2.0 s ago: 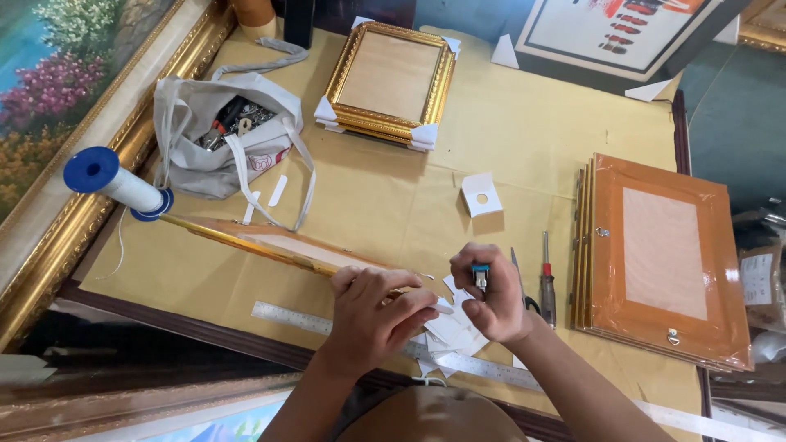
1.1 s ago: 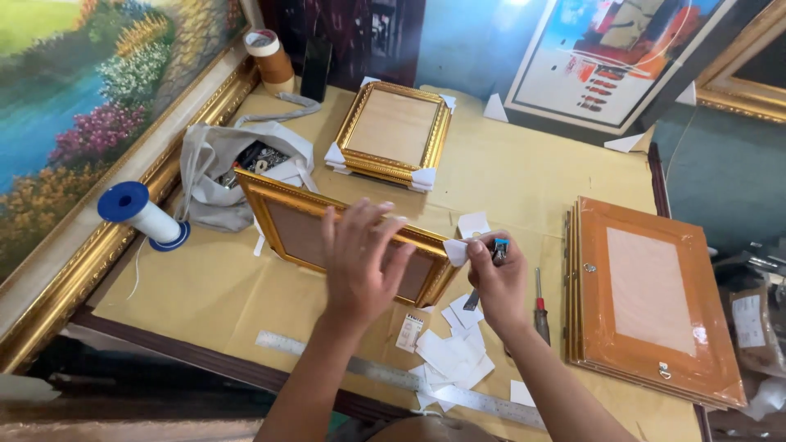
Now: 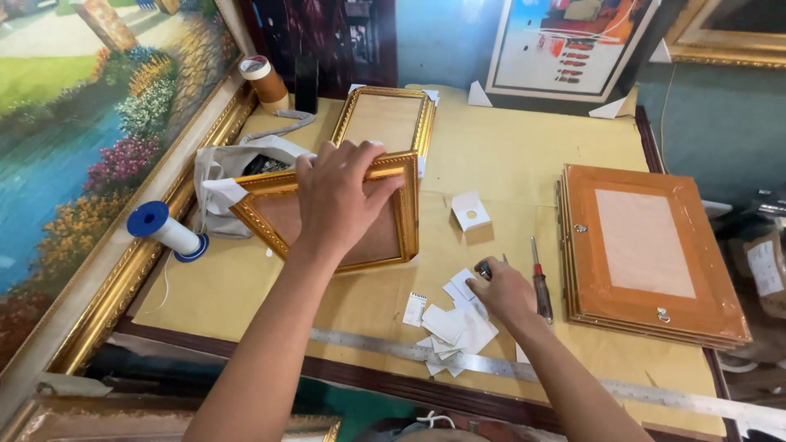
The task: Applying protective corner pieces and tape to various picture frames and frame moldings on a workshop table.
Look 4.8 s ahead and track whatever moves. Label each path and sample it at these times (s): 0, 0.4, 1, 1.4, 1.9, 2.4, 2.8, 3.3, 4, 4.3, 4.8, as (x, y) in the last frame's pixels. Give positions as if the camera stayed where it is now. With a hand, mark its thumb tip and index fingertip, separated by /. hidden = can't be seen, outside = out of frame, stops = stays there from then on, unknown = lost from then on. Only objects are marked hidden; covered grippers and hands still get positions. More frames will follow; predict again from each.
gold picture frame: (334, 219) (339, 222) (336, 223) (319, 220) (315, 218) (314, 202) (315, 197) (314, 195) (310, 199) (300, 198) (289, 217)
metal stapler with blue tips: (485, 269) (487, 277) (515, 263) (498, 220) (457, 203) (469, 187) (466, 186) (458, 188) (430, 198) (434, 198) (445, 230)
white paper corner piece: (225, 193) (229, 193) (227, 187) (222, 173) (215, 173) (216, 159) (222, 152) (221, 148) (216, 151) (205, 154) (197, 186)
white paper corner piece: (464, 284) (464, 286) (491, 259) (462, 196) (410, 184) (439, 163) (432, 165) (402, 158) (394, 157) (393, 164) (399, 197)
left hand: (400, 181)/(380, 155) (402, 185)/(381, 160) (400, 187)/(379, 163) (384, 189)/(385, 157) (386, 207)/(391, 163) (397, 171)/(388, 167) (393, 173)/(387, 153) (391, 165)/(391, 146) (391, 166)/(387, 153) (392, 173)/(401, 141) (394, 207)/(393, 187)
right hand: (469, 283)/(478, 272) (473, 293)/(485, 279) (494, 259)/(509, 254) (468, 205)/(485, 186) (425, 190)/(440, 181) (460, 165)/(466, 160) (452, 166)/(460, 161) (427, 171)/(441, 167) (406, 177)/(416, 162) (410, 182)/(416, 170) (432, 209)/(430, 194)

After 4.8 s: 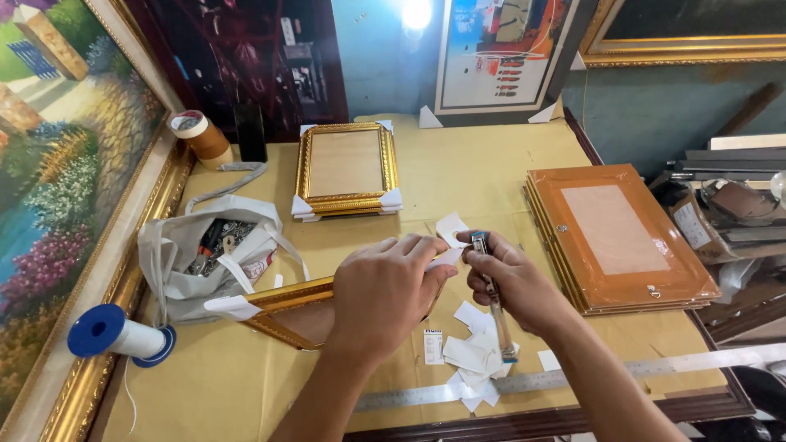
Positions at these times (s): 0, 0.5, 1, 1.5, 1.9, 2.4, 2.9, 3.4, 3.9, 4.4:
gold picture frame: (329, 307) (350, 360) (359, 389) (360, 398) (359, 399) (337, 324) (372, 282) (380, 297) stops
metal stapler with blue tips: (488, 276) (485, 297) (479, 374) (481, 388) (487, 394) (456, 299) (450, 256) (431, 260) (407, 289) (417, 298)
white paper corner piece: (231, 307) (224, 390) outside outside outside (223, 312) (301, 208) (319, 237) stops
white paper corner piece: (447, 257) (469, 313) (497, 387) (495, 410) (497, 413) (454, 288) (319, 304) (339, 307) (352, 312) (352, 312)
left hand: (445, 269)/(438, 248) (482, 344)/(456, 329) (488, 403)/(470, 388) (495, 426)/(467, 400) (492, 428)/(466, 410) (451, 298)/(437, 300) (320, 311)/(312, 318) (343, 315)/(331, 320) (410, 306)/(399, 291) (429, 315)/(420, 314)
right hand: (471, 258)/(458, 241) (485, 305)/(486, 312) (492, 404)/(460, 365) (493, 420)/(463, 374) (493, 417)/(466, 380) (430, 318)/(438, 310) (430, 235)/(430, 241) (419, 268)/(422, 267) (397, 273)/(397, 267) (426, 284)/(425, 280)

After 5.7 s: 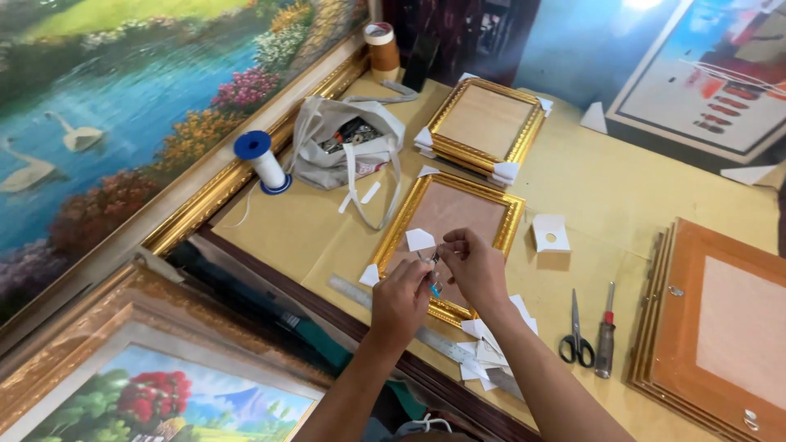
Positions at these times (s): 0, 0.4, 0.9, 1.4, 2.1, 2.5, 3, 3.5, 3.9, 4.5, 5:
metal stapler with blue tips: (436, 277) (388, 253) (355, 213) (325, 188) (304, 154) (311, 162) (307, 156) (305, 145) (296, 150) (296, 156) (302, 161)
left hand: (435, 274)/(433, 276) (384, 262)/(382, 251) (350, 216)/(343, 208) (319, 183)/(316, 176) (301, 156)/(296, 150) (300, 162)/(303, 153) (295, 157)/(301, 146) (303, 154)/(305, 141) (304, 153)/(304, 150) (302, 157)/(304, 157) (306, 164)/(308, 160)
right hand: (442, 254)/(448, 242) (395, 249)/(395, 238) (390, 209)/(387, 198) (338, 180)/(345, 172) (324, 153)/(321, 148) (327, 153)/(324, 149) (319, 143)/(320, 139) (310, 143)/(304, 137) (352, 130)/(352, 128) (355, 115)/(359, 119) (313, 126)/(312, 118)

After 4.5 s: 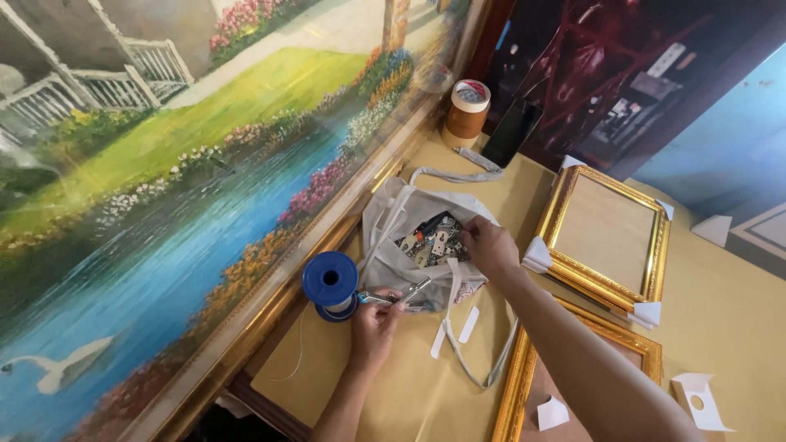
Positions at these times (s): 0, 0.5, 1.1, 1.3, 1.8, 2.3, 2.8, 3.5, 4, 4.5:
metal stapler with blue tips: (391, 297) (398, 304) (464, 358) (505, 380) outside outside outside outside outside outside
left hand: (403, 302)/(401, 299) (406, 312)/(405, 302) (473, 369)/(474, 353) (510, 391)/(514, 371) outside outside outside outside outside outside
right hand: (464, 232)/(467, 235) (433, 273)/(428, 257) (493, 364)/(485, 337) (528, 389)/(521, 357) outside outside outside outside outside outside

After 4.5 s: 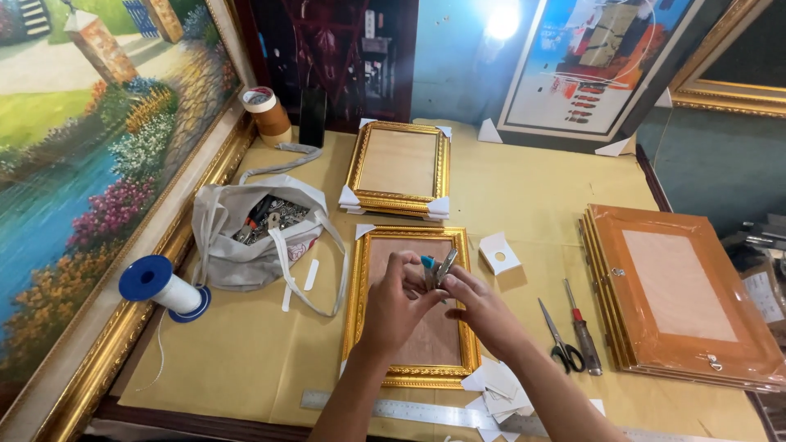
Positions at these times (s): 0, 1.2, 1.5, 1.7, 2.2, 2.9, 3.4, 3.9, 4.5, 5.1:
gold picture frame: (411, 304) (411, 304) (412, 300) (411, 302) (408, 281) (396, 270) (397, 281) (400, 286) (402, 305) (405, 317)
metal stapler with blue tips: (437, 270) (449, 299) (484, 276) (496, 281) (496, 265) (515, 249) (552, 257) (564, 266) (553, 282) (564, 299)
white paper corner piece: (364, 230) (364, 230) (361, 227) (363, 229) (347, 197) (309, 219) (290, 248) (284, 253) (283, 277) (281, 305)
white paper corner piece: hidden (415, 308) (465, 271) (479, 272) (479, 246) (491, 235) (518, 229) (519, 240) (495, 261) (497, 284)
left hand: (441, 289)/(420, 262) (408, 312)/(405, 288) (370, 270)/(344, 260) (366, 265)/(342, 265) (355, 239)/(345, 245) (377, 198)/(284, 166) (504, 265)/(492, 233) (525, 255)/(489, 237) (544, 279)/(527, 266) (563, 309)/(559, 265)
right hand: (442, 275)/(430, 276) (424, 307)/(430, 293) (469, 279)/(476, 283) (480, 279)/(490, 284) (483, 251)/(486, 261) (499, 242)/(505, 245) (533, 248)/(536, 241) (551, 261)/(558, 220) (534, 277)/(523, 269) (535, 298)/(549, 289)

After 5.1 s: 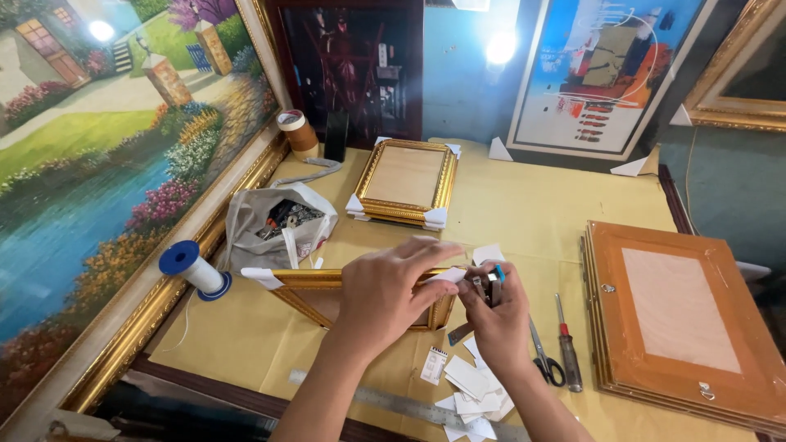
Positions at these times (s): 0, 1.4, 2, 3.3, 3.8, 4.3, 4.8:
gold picture frame: (362, 298) (354, 330) (355, 335) (339, 285) (353, 244) (353, 236) (361, 240)
metal stapler with blue tips: (489, 287) (469, 333) (461, 340) (487, 283) (484, 244) (492, 220) (477, 219)
white paper corner piece: (262, 277) (254, 351) (251, 357) (244, 255) (274, 191) (279, 178) (287, 178)
white paper corner piece: (447, 276) (460, 354) (473, 360) (428, 287) (437, 225) (437, 214) (438, 210)
left hand: (462, 285)/(461, 247) (453, 363)/(443, 349) (455, 362)/(437, 351) (428, 289)/(423, 280) (430, 215)/(425, 214) (428, 200)/(428, 200) (437, 198)/(435, 195)
right hand: (462, 283)/(478, 277) (473, 347)/(453, 311) (466, 366)/(449, 320) (456, 295)/(458, 271) (449, 240)/(465, 226) (463, 211)/(475, 202) (453, 219)/(460, 196)

